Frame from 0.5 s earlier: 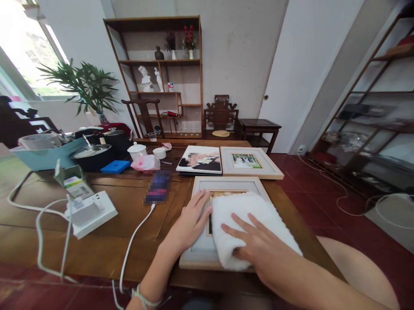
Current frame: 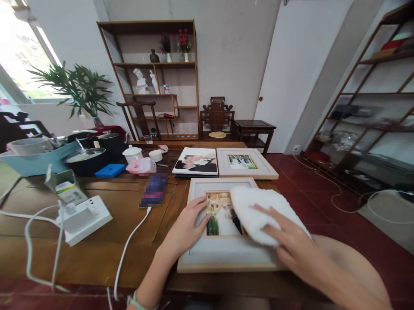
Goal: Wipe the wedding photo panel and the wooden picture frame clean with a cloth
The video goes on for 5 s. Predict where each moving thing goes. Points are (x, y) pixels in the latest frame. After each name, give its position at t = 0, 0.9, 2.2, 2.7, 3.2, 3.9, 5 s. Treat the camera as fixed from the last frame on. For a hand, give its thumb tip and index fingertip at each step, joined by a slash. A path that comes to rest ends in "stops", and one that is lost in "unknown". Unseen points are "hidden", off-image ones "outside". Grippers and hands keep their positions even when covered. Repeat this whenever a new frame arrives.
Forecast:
white cleaning cloth: (267, 215) (260, 185) (261, 236) (249, 187) (265, 238) (267, 229) (259, 251)
left hand: (210, 215)/(213, 203) (208, 217)/(211, 204) (209, 218)/(212, 204) (206, 213)/(210, 198) (206, 213)/(211, 199) (206, 213)/(210, 199) (202, 211)/(210, 199)
right hand: (285, 239)/(260, 233) (263, 197)/(244, 195) (277, 269)/(241, 249) (251, 201)/(232, 193) (281, 274)/(239, 253) (265, 256)/(239, 246) (255, 275)/(233, 276)

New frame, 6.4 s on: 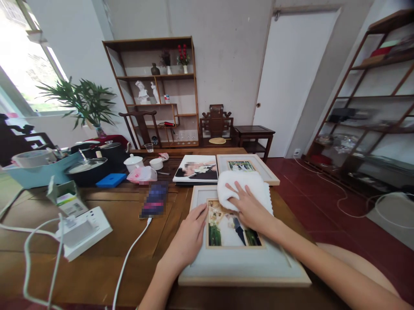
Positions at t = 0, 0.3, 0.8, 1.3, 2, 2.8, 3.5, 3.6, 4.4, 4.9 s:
white cleaning cloth: (244, 192) (248, 217) (246, 204) (245, 237) (230, 189) (289, 236) (213, 191) (218, 191) (261, 190) (296, 248)
left hand: (204, 222)/(213, 208) (204, 223)/(213, 208) (204, 223)/(212, 208) (204, 222)/(212, 208) (208, 219)/(205, 197) (211, 223)/(208, 204) (210, 225)/(215, 210) (210, 225)/(216, 211) (210, 224)/(212, 208) (210, 223)/(212, 208)
right hand: (247, 213)/(224, 201) (254, 243)/(227, 237) (250, 227)/(225, 213) (255, 268)/(226, 267) (229, 209)/(212, 201) (307, 273)/(280, 279) (219, 203)/(208, 204) (220, 206)/(209, 208) (265, 206)/(243, 198) (290, 275)/(262, 261)

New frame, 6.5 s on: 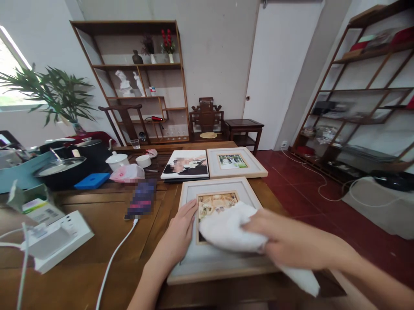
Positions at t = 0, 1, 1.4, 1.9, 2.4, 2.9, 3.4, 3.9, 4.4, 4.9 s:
white cleaning cloth: (249, 234) (254, 217) (248, 202) (249, 204) (251, 216) (246, 200) (251, 223) (242, 199) (247, 227) (240, 195)
right hand: (265, 243)/(247, 246) (264, 246)/(237, 237) (255, 225)/(231, 214) (252, 227)/(232, 219) (256, 240)/(232, 224) (247, 224)/(229, 218) (253, 253)/(231, 241) (240, 223)/(224, 211) (252, 261)/(227, 242) (238, 218)/(222, 211)

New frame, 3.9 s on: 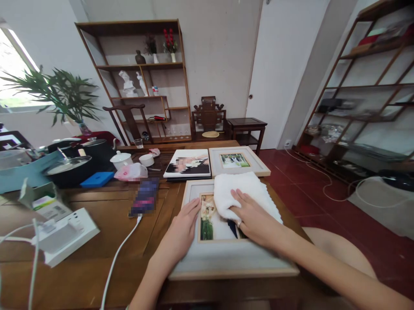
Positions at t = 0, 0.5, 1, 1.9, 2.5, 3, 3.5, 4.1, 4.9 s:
white cleaning cloth: (245, 198) (249, 225) (243, 194) (237, 182) (240, 234) (233, 186) (245, 251) (221, 193) (225, 174)
left hand: (195, 216)/(204, 203) (196, 217)/(205, 204) (196, 216)/(204, 203) (196, 217)/(205, 203) (195, 217)/(204, 203) (196, 217)/(204, 203) (195, 217)/(204, 203) (196, 212)/(197, 196) (198, 219)/(203, 203)
right hand: (242, 222)/(227, 209) (254, 260)/(229, 241) (240, 217)/(224, 210) (229, 200)/(216, 192) (229, 269)/(214, 253) (228, 207)/(214, 199) (247, 282)/(223, 282) (212, 216)/(198, 208) unknown

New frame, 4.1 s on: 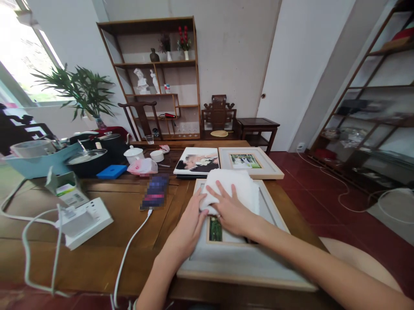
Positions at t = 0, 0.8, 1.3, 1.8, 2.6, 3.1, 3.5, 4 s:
white cleaning cloth: (232, 193) (237, 174) (241, 161) (248, 189) (259, 186) (289, 248) (263, 192) (281, 243)
left hand: (206, 210)/(207, 195) (208, 217)/(212, 202) (209, 220)/(214, 203) (210, 219)/(215, 204) (209, 218)/(213, 204) stops

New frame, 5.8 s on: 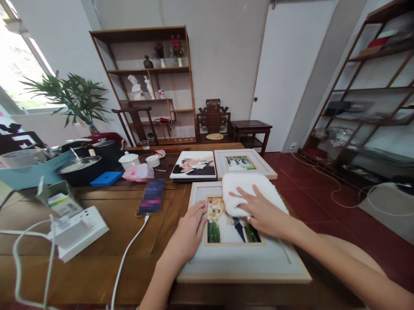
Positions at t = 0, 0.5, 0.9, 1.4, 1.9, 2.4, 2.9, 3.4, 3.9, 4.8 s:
white cleaning cloth: (252, 195) (261, 225) (248, 185) (256, 258) (250, 181) (256, 257) (240, 185) (257, 265) (237, 184) (241, 195)
right hand: (257, 219)/(235, 213) (270, 264)/(241, 245) (250, 205)/(232, 193) (263, 293)/(235, 285) (250, 200)/(232, 189) (265, 294)/(226, 281) (239, 204)/(221, 194) (261, 299)/outside (238, 203)/(219, 194) (254, 211)/(230, 205)

